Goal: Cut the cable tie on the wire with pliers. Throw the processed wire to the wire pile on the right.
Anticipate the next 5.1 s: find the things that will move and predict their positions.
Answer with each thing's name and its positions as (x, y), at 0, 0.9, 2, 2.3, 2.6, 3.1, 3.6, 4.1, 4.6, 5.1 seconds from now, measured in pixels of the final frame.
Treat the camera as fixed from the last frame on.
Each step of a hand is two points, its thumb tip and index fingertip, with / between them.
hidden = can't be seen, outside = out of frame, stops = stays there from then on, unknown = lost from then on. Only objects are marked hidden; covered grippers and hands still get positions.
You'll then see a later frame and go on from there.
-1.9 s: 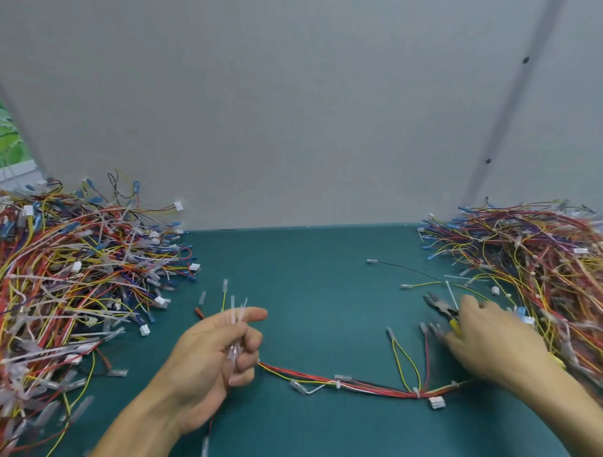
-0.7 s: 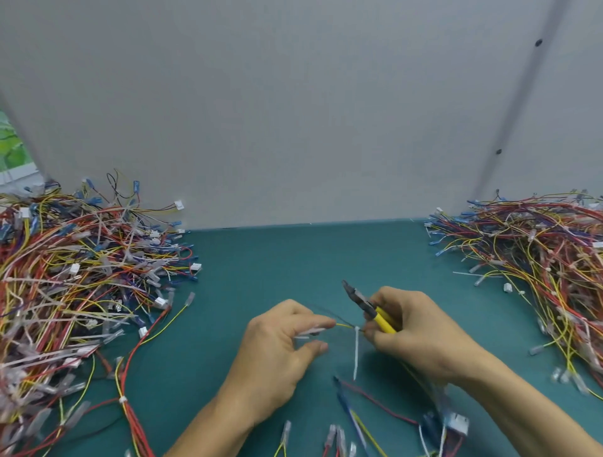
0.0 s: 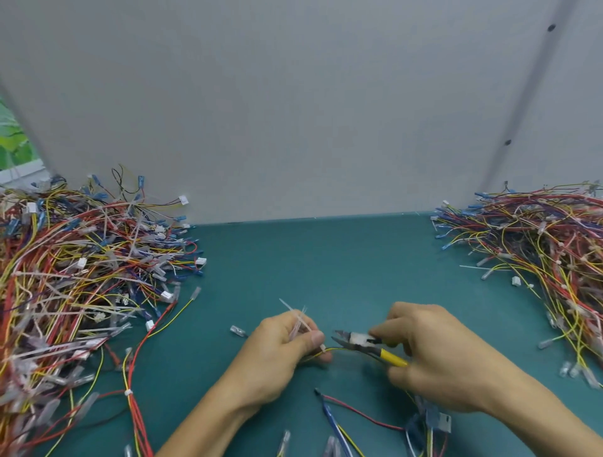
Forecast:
yellow-handled cutting pliers: (384, 354) (378, 366) (386, 369) (388, 370) (384, 332) (387, 319) (397, 277) (392, 251) (398, 247) (459, 251)
red and yellow wire harness: (353, 429) (359, 430) (368, 446) (335, 400) (308, 384) (306, 381) (344, 374) (331, 316) (340, 310) (351, 226)
bunch of white cable tie offcuts: (300, 323) (310, 326) (210, 277) (239, 321) (269, 365) (321, 439) hidden hidden hidden hidden
left hand: (319, 333)/(317, 342) (323, 337)/(321, 347) (224, 298)/(244, 290) (323, 392)/(317, 383) outside (212, 348)/(179, 364) (265, 275)/(262, 245) (274, 233)/(273, 212) (277, 245)/(271, 226) (248, 235)/(237, 217)
right hand: (390, 363)/(372, 347) (391, 364)/(388, 356) unknown

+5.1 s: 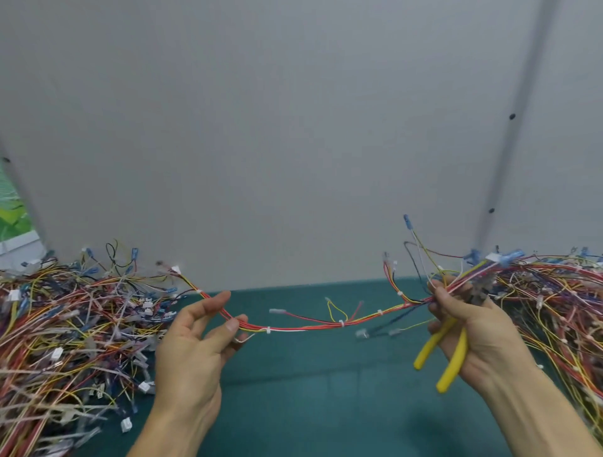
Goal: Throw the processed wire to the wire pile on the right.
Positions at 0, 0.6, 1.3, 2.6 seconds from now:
yellow-handled cutting pliers: (457, 335) (448, 349) (396, 311) hidden
red and yellow wire harness: (339, 324) (345, 360) outside hidden
left hand: (236, 320)/(225, 302) (256, 328)/(250, 311) (330, 383)/(332, 355) unknown
right hand: (429, 290)/(438, 277) (423, 290)/(428, 292) (375, 312)/(398, 332) unknown

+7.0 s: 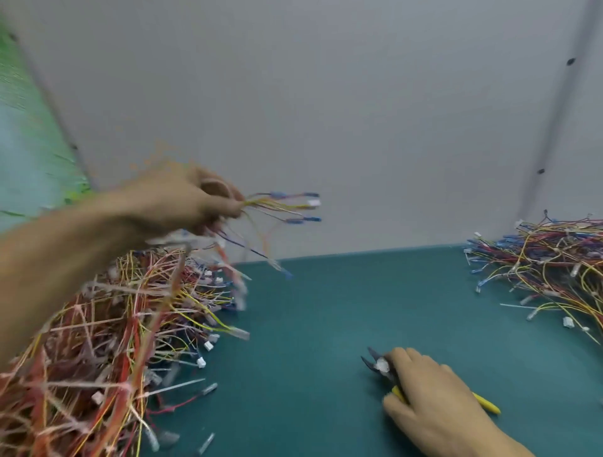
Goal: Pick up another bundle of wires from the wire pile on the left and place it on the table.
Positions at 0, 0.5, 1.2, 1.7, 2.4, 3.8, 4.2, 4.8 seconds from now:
yellow-handled cutting pliers: hidden (408, 343) (391, 355) (397, 353) (395, 352) (390, 354) (407, 345) (553, 288)
red and yellow wire harness: hidden (375, 280) (323, 403) (329, 397) (330, 399) (331, 414) (338, 382) (419, 328)

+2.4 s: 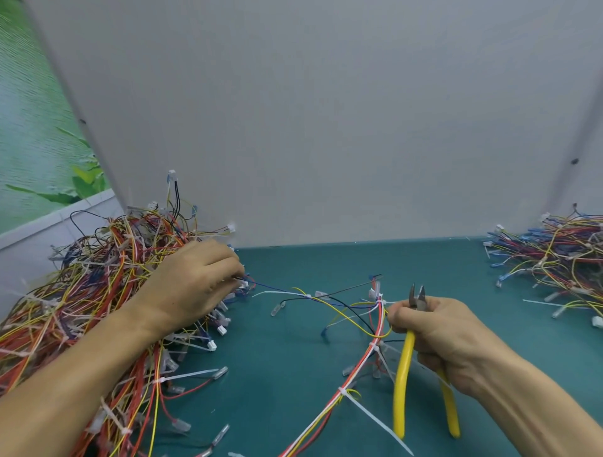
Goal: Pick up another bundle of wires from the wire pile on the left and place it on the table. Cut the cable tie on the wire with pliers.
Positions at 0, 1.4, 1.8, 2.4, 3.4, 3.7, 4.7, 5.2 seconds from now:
yellow-handled cutting pliers: (414, 345) (409, 347) (427, 338) (590, 285) (513, 321) (580, 365) (579, 426) (545, 382)
red and yellow wire harness: (344, 389) (345, 405) (352, 372) (437, 321) (390, 303) (414, 317) (371, 329) (379, 354)
left hand: (239, 284)/(238, 276) (231, 263)/(237, 257) (219, 249)/(216, 228) (301, 408)/(294, 363) (398, 447)/(396, 391) (309, 316)/(315, 319) (261, 317)/(238, 300) (266, 343)/(241, 340)
right hand: (386, 321)/(388, 320) (383, 324)/(383, 324) (401, 299)/(399, 298) (597, 252)/(586, 255) (487, 286)/(499, 289) (541, 338)/(551, 343) (496, 351)/(483, 312) (503, 363)/(522, 349)

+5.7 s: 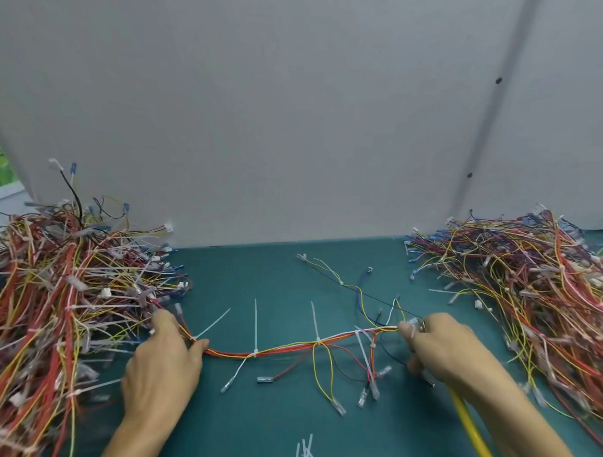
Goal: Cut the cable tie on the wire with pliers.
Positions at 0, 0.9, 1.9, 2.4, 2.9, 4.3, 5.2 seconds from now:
yellow-handled cutting pliers: (453, 391) (438, 361) (411, 371) (415, 371) (441, 384) (399, 342) (404, 373)
red and yellow wire harness: (316, 344) (325, 388) (313, 399) (318, 404) (315, 367) (314, 372) (315, 379)
left hand: (207, 336)/(174, 334) (235, 328)/(229, 309) (238, 318)/(234, 298) (238, 320)/(233, 300) (208, 333)/(191, 319) (321, 421)/(318, 407) (294, 392)/(309, 392)
right hand: (401, 320)/(415, 355) (374, 319)/(386, 326) (351, 317)/(366, 320) (356, 324)/(369, 333) (377, 348)/(407, 362) (362, 312)/(379, 308) (375, 363)/(387, 374)

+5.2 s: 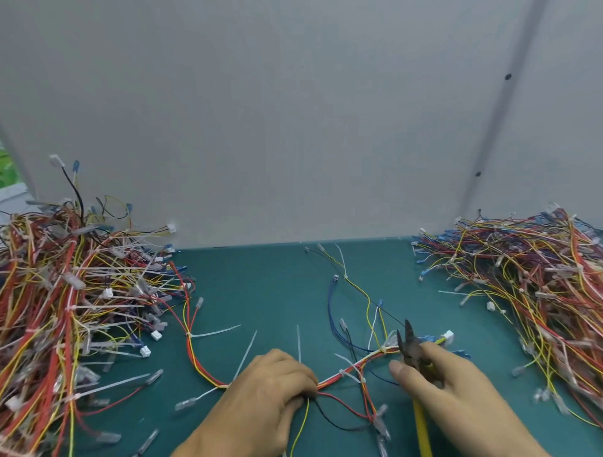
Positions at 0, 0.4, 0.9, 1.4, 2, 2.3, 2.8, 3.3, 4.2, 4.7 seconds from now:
yellow-handled cutting pliers: (417, 377) (456, 327) (465, 325) (456, 357) (448, 362) (447, 361) (446, 362) (449, 352) (446, 416) (434, 410)
red and yellow wire harness: (322, 384) (332, 386) (373, 371) (342, 385) (342, 388) (337, 389) (338, 388) (333, 388) (325, 389) (324, 389)
white cable tie tail: hidden hidden hidden hidden (392, 327) (390, 328) (391, 327) (362, 300) (380, 370) (365, 354)
left hand: (301, 397)/(316, 397) (311, 406)/(329, 407) (393, 324)/(399, 313) (388, 346)/(392, 344) (395, 340)/(396, 348) (395, 341)/(395, 350) (396, 341)/(396, 349) (369, 311)/(371, 319) (388, 384)/(389, 383) (376, 368)/(382, 372)
right hand: (386, 367)/(399, 378) (427, 344)/(431, 317) (446, 324)/(432, 286) (450, 358)/(455, 354) (450, 358)/(443, 355) (451, 356)/(445, 353) (427, 370)/(440, 348) (425, 363)/(446, 345) (438, 428)/(430, 391) (421, 419)/(419, 379)

